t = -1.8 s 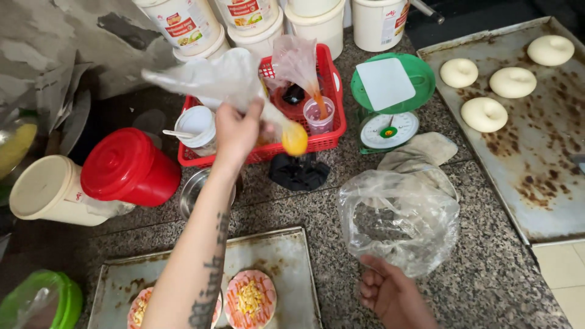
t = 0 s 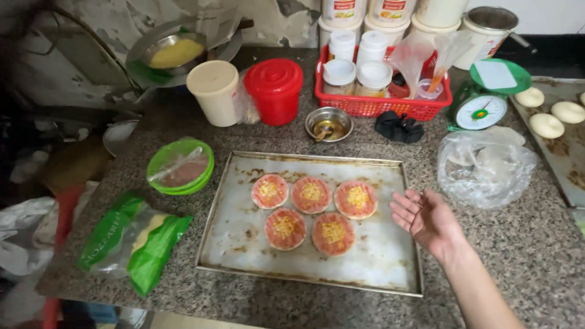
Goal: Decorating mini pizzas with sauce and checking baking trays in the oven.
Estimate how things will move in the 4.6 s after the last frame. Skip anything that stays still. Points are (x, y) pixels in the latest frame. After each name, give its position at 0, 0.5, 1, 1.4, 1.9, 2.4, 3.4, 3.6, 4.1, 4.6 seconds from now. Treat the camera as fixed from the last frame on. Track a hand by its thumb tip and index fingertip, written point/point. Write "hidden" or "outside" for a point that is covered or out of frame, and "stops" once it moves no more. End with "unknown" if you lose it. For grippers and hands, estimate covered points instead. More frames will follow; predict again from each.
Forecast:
baking tray with five mini pizzas: (311, 219) (311, 219) (317, 216) (312, 223) (296, 270) (271, 292) (347, 284) hidden hidden hidden
left hand: (446, 277)/(434, 249) (279, 304)/(283, 283) (222, 215)/(212, 213) (220, 229)/(216, 230) unknown
right hand: (425, 191)/(406, 194) (391, 212)/(375, 216) (430, 260)/(417, 263) (434, 290)/(421, 295) (435, 277)/(417, 283) (427, 293)/(404, 293) outside unknown

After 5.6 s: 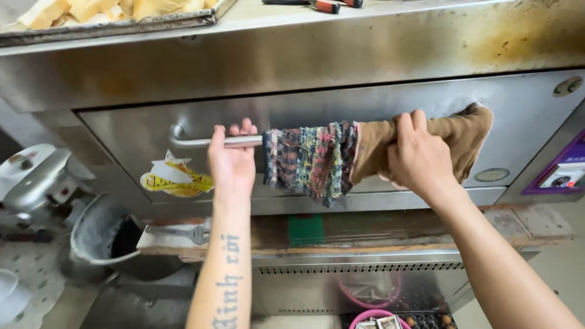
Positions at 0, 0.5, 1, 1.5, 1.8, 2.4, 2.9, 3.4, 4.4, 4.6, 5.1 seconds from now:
steel oven door: (324, 146) (298, 180) (306, 174) (322, 156) (324, 161) (303, 160) (303, 160) (303, 160) (303, 160) (303, 160) (324, 142)
red and black long-nose pliers: hidden hidden (312, 2) (312, 2) outside outside outside outside (284, 236) (358, 197) outside
grey pot holder with black trim: hidden hidden outside outside outside outside outside outside (295, 304) (235, 242) (224, 143)
left hand: (217, 129)/(232, 131) (206, 197)/(215, 201) (209, 189)/(220, 192) (219, 138)/(227, 141) (220, 141)/(232, 139) (246, 153)/(255, 147) outside outside (279, 298)/(285, 280) (216, 240)/(224, 231) (193, 138)/(204, 125)
right hand: (395, 144)/(401, 126) (398, 208)/(405, 185) (399, 200)/(407, 175) (368, 86)/(374, 67) (309, 0)/outside outside outside outside (300, 269)/(311, 257) (367, 227)/(361, 223) outside/(543, 260)

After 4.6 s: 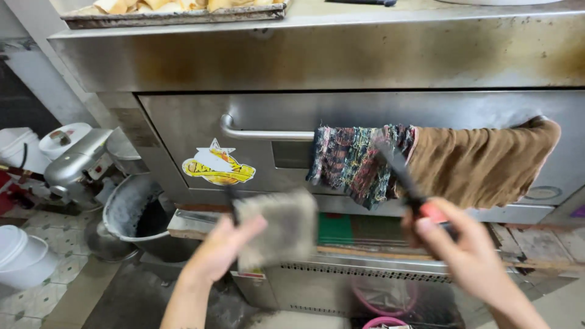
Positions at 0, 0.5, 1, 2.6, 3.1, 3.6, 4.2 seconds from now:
steel oven door: (356, 151) (358, 148) (365, 168) (418, 242) stops
red and black long-nose pliers: (413, 196) outside outside (305, 150) (309, 187) outside (411, 235)
grey pot holder with black trim: (276, 228) (271, 132) (269, 177) hidden hidden outside outside
baking tray with crab-shaped breads: (280, 108) (280, 108) (280, 108) (273, 112) (260, 131) (245, 225) (267, 229)
left hand: (264, 224)/(268, 217) (247, 124)/(257, 113) (247, 185)/(255, 160) unknown
right hand: (421, 227)/(413, 222) outside outside (301, 142)/(308, 152) (308, 178)/(321, 195) outside (418, 233)/(435, 270)

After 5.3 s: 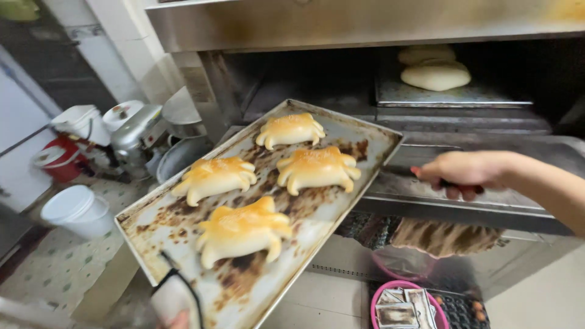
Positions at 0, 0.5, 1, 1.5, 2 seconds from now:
red and black long-nose pliers: (416, 174) (542, 294) outside (421, 321) (579, 242)
grey pot holder with black trim: hidden hidden (137, 216) (317, 266) (333, 255)
baking tray with crab-shaped breads: (261, 196) (327, 208) (360, 188) stops
right hand: (416, 171)/(442, 187) (571, 305)/outside outside (442, 325)/outside outside

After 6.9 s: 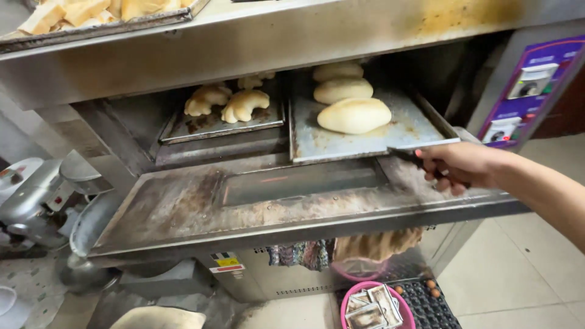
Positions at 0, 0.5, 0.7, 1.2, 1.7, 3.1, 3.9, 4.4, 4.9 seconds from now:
red and black long-nose pliers: (419, 159) (455, 313) outside (546, 188) (493, 165) (517, 296) (541, 166) (568, 187) outside
grey pot holder with black trim: hidden hidden (337, 320) (377, 295) outside (213, 322) (363, 278) (369, 290) (384, 294)
baking tray with three oval loaves: (361, 110) (375, 188) (372, 210) (357, 190) (352, 214) (367, 205) (372, 204) (390, 217) (448, 232)
right hand: (419, 153)/(430, 170) (457, 299)/outside outside (550, 187)/(561, 218) (488, 161)/(514, 178) (533, 298)/(558, 326) (532, 164)/(566, 181) (570, 186)/outside outside

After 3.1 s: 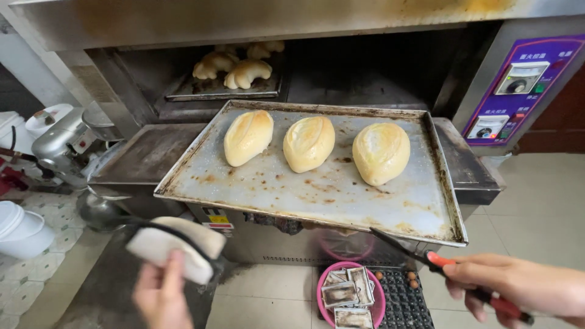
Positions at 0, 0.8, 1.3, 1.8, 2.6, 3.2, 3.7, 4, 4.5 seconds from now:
steel oven door: (155, 160) (155, 160) (155, 160) (155, 160) (155, 160) (155, 160) (155, 160) (155, 160) (285, 160)
red and black long-nose pliers: (437, 264) (496, 157) (522, 182) outside (447, 288) (388, 120) (374, 94) (375, 94) (366, 115)
grey pot holder with black trim: (178, 247) (311, 232) (314, 243) (324, 247) (175, 262) (165, 265) (175, 269) (193, 252) (211, 220)
baking tray with three oval loaves: (315, 164) (326, 167) (341, 181) (403, 209) (350, 167) (343, 80) (341, 66) (338, 66) (325, 62)
left hand: (172, 256)/(169, 251) (312, 237)/(312, 233) (316, 250)/(314, 249) (322, 250)/(328, 242) (166, 268)/(171, 259) (162, 270)/(155, 262) (160, 270)/(154, 266) (189, 256)/(182, 248) (202, 207)/(210, 194)
right hand: (448, 267)/(465, 294) (488, 153)/(516, 174) (524, 180)/(556, 200) outside (456, 282)/(459, 314) (390, 115)/(398, 124) (375, 88)/(382, 94) (378, 89)/(385, 95) (367, 106)/(384, 131)

